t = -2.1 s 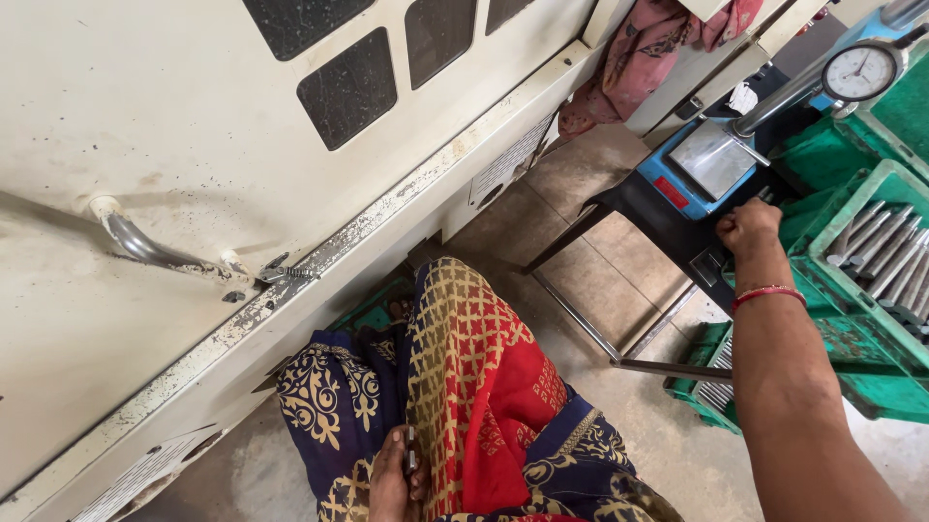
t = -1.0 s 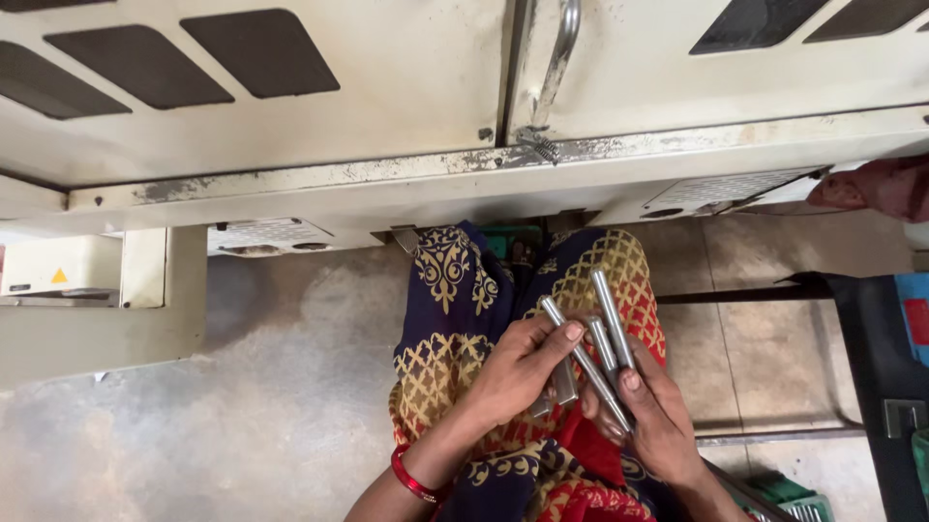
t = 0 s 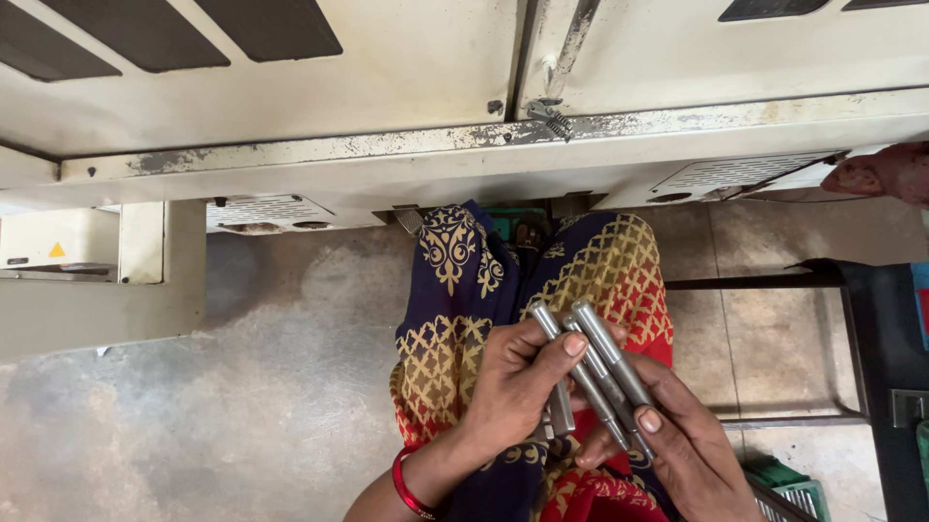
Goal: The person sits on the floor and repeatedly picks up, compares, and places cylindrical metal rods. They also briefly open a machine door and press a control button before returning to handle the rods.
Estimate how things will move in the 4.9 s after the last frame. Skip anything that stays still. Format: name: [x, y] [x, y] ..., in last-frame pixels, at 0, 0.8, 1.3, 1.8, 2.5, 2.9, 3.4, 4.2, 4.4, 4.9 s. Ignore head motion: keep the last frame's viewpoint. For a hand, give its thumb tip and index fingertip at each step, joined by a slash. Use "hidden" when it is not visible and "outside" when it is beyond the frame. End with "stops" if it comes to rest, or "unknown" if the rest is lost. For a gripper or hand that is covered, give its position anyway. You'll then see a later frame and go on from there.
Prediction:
shiny stepped metal rod: [579, 373] [572, 370] [584, 367] [587, 360] [581, 355] [577, 355] [577, 364] [563, 346] [566, 349] [576, 363]
pair of steel rods: [614, 365] [607, 364] [618, 360] [628, 355] [633, 352] [622, 354] [618, 349] [627, 371] [627, 367] [685, 346]
dull grey metal rods: [557, 409] [556, 405] [565, 412] [560, 411] [553, 408] [554, 406] [559, 421] [562, 420] [564, 419] [565, 431]
left hand: [578, 340]/[604, 329] [567, 340]/[600, 327] [568, 351]/[603, 336] [577, 350]/[582, 351] [577, 352]/[574, 347] [558, 343]/[574, 348] [573, 362]/[589, 366] [561, 349]/[569, 352] [563, 352]/[568, 354] [570, 359]/[586, 367]
right hand: [645, 405]/[608, 357] [612, 412]/[587, 373] [619, 402]/[595, 382] [629, 396]/[606, 373] [625, 394]/[614, 367] [614, 397]/[604, 371] [616, 381]/[598, 373] [625, 390]/[629, 360] [625, 380]/[630, 354] [683, 367]/[660, 361]

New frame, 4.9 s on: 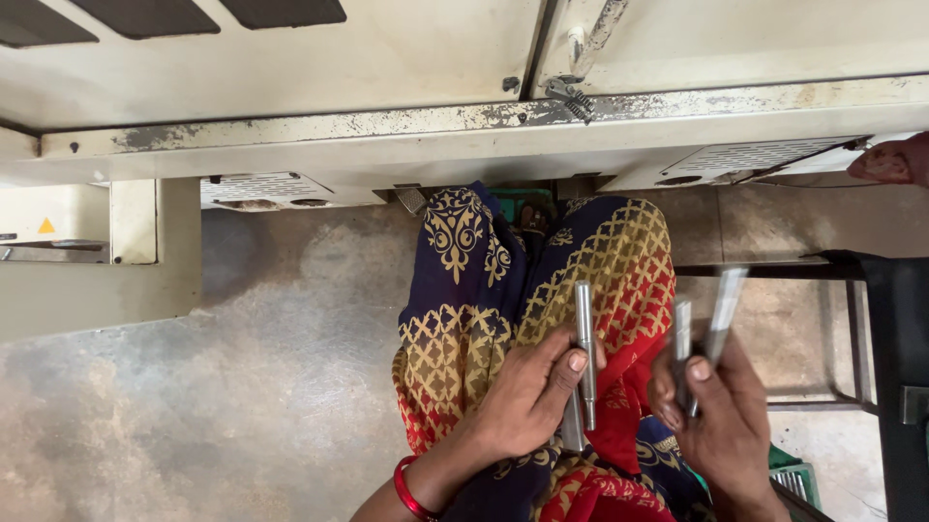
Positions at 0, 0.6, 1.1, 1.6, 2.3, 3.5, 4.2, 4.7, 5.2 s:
shiny stepped metal rod: [586, 354] [583, 346] [599, 368] [598, 374] [601, 380] [594, 371] [605, 347] [607, 384] [597, 391]
pair of steel rods: [701, 341] [632, 362] [635, 330] [648, 333] [656, 328] [643, 349] [647, 342] [692, 311] [647, 333]
dull grey metal rods: [572, 423] [575, 418] [587, 433] [578, 445] [571, 452] [576, 446] [583, 433] [577, 461] [567, 458]
left hand: [580, 350]/[596, 358] [578, 347]/[591, 333] [593, 364]/[595, 362] [595, 376]/[587, 383] [592, 375]/[602, 399] [592, 366]/[582, 383] [601, 359]/[590, 368] [608, 386]/[610, 397] [595, 380]/[606, 397]
right hand: [698, 363]/[674, 355] [631, 384]/[632, 363] [638, 357]/[628, 348] [608, 366]/[616, 330] [626, 360]/[619, 323] [620, 366]/[631, 352] [622, 357]/[642, 343] [653, 330]/[658, 321] [614, 377]/[612, 352]

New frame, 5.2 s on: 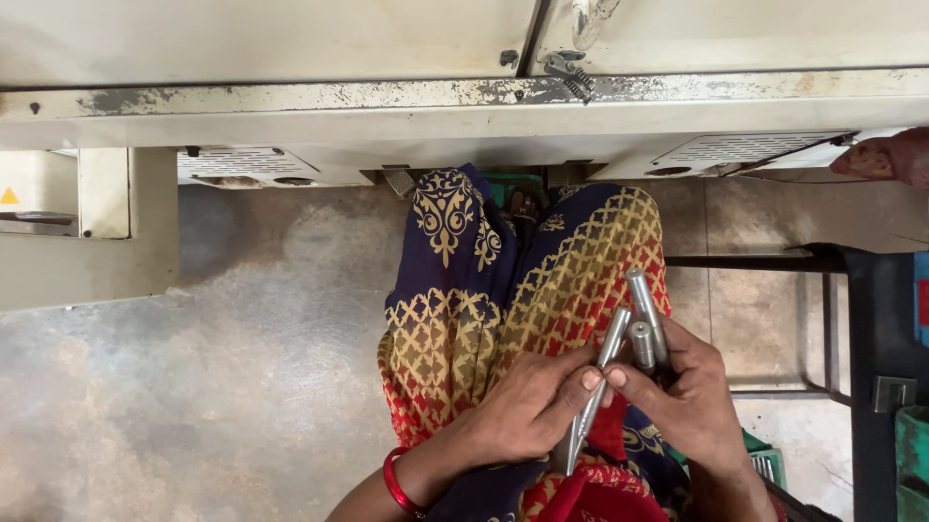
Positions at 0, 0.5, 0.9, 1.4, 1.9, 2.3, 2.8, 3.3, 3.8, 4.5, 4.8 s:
pair of steel rods: [647, 328] [646, 338] [643, 349] [642, 351] [637, 351] [642, 344] [650, 328] [637, 330] [663, 335] [643, 357] [632, 372]
left hand: [598, 374]/[605, 390] [589, 364]/[602, 400] [596, 369]/[601, 397] [598, 369]/[603, 391] [595, 369]/[597, 391] [596, 376]/[600, 402] [583, 365]/[603, 409] [582, 369]/[604, 411] [579, 367]/[596, 409] [588, 366]/[608, 392] [589, 369]/[589, 404]
right hand: [613, 371]/[611, 346] [621, 368]/[618, 350] [621, 372]/[623, 346] [621, 373]/[619, 342] [618, 372]/[621, 341] [614, 366]/[621, 354] [625, 376]/[617, 336] [615, 379]/[608, 347] [634, 369]/[633, 339] [617, 372]/[632, 360] [611, 382]/[633, 371]

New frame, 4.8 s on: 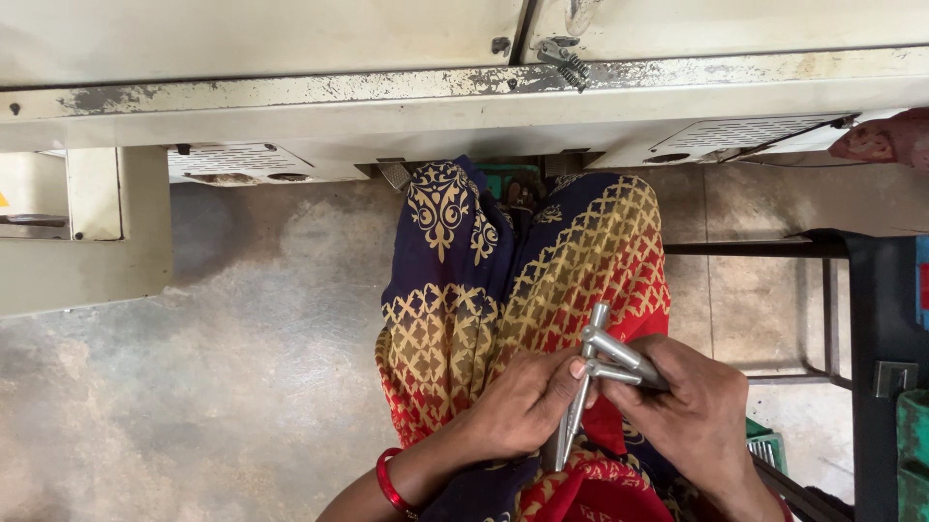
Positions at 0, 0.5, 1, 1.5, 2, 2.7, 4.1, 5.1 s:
shiny stepped metal rod: [582, 383] [582, 396] [580, 394] [578, 388] [578, 386] [578, 386] [582, 405] [588, 370]
pair of steel rods: [626, 364] [689, 335] [622, 387] [602, 380] [656, 337] [629, 358] [620, 346] [638, 340]
left hand: [581, 362]/[583, 397] [570, 371]/[582, 418] [572, 366]/[594, 404] [571, 371]/[586, 397] [565, 360]/[585, 406] [568, 364]/[584, 404] [572, 377]/[593, 426] [593, 394]/[568, 394]
right hand: [604, 374]/[626, 363] [661, 346]/[663, 323] [612, 387]/[620, 363] [589, 395]/[612, 360] [628, 366]/[624, 337] [603, 371]/[618, 351] [603, 392]/[594, 370] [612, 367]/[634, 295]

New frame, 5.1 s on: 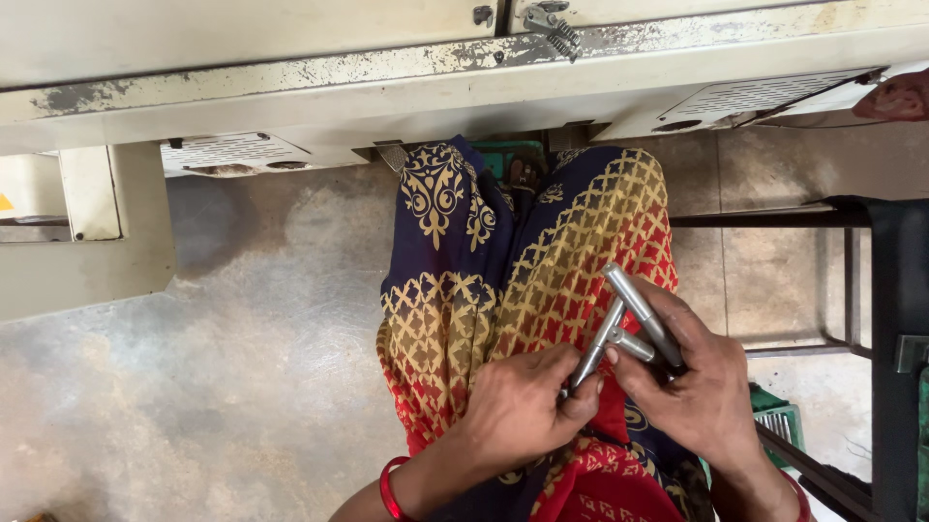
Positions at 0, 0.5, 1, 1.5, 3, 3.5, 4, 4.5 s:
pair of steel rods: [642, 326] [638, 321] [630, 309] [673, 291] [628, 304] [640, 320] [630, 316] [622, 307]
left hand: [594, 382]/[568, 381] [593, 373]/[565, 365] [584, 374]/[561, 370] [589, 377]/[559, 375] [586, 377]/[560, 376] [589, 379]/[562, 370] [586, 373]/[560, 369] [579, 368]/[555, 367]
right hand: [614, 354]/[638, 279] [616, 348]/[639, 281] [615, 338]/[645, 283] [648, 314]/[653, 289] [612, 325]/[627, 283] [616, 352]/[640, 279] [615, 342]/[637, 284] [615, 325]/[631, 281]

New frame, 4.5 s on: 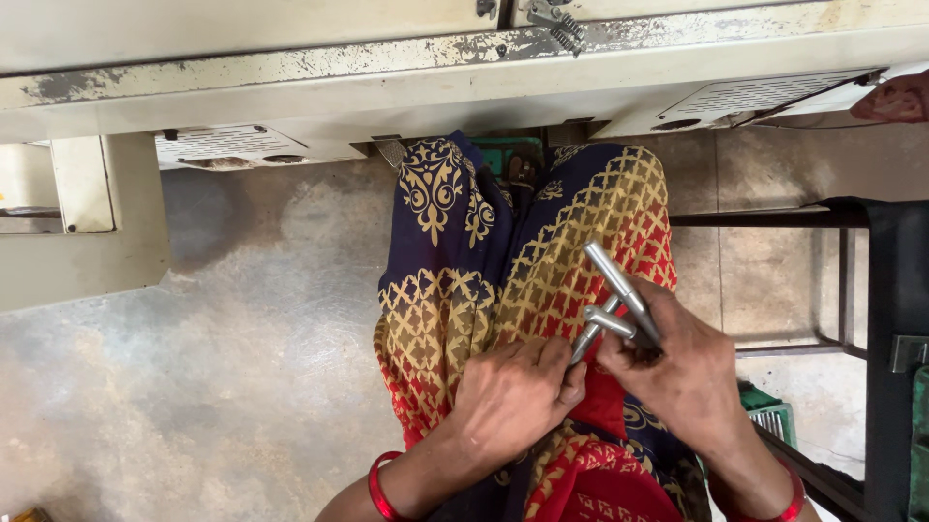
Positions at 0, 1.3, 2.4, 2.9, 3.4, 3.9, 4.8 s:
right hand: [614, 323]/[630, 279] [613, 349]/[628, 281] [617, 325]/[625, 286] [607, 341]/[628, 278] [613, 333]/[631, 286] [613, 351]/[630, 280] [625, 329]/[627, 289]

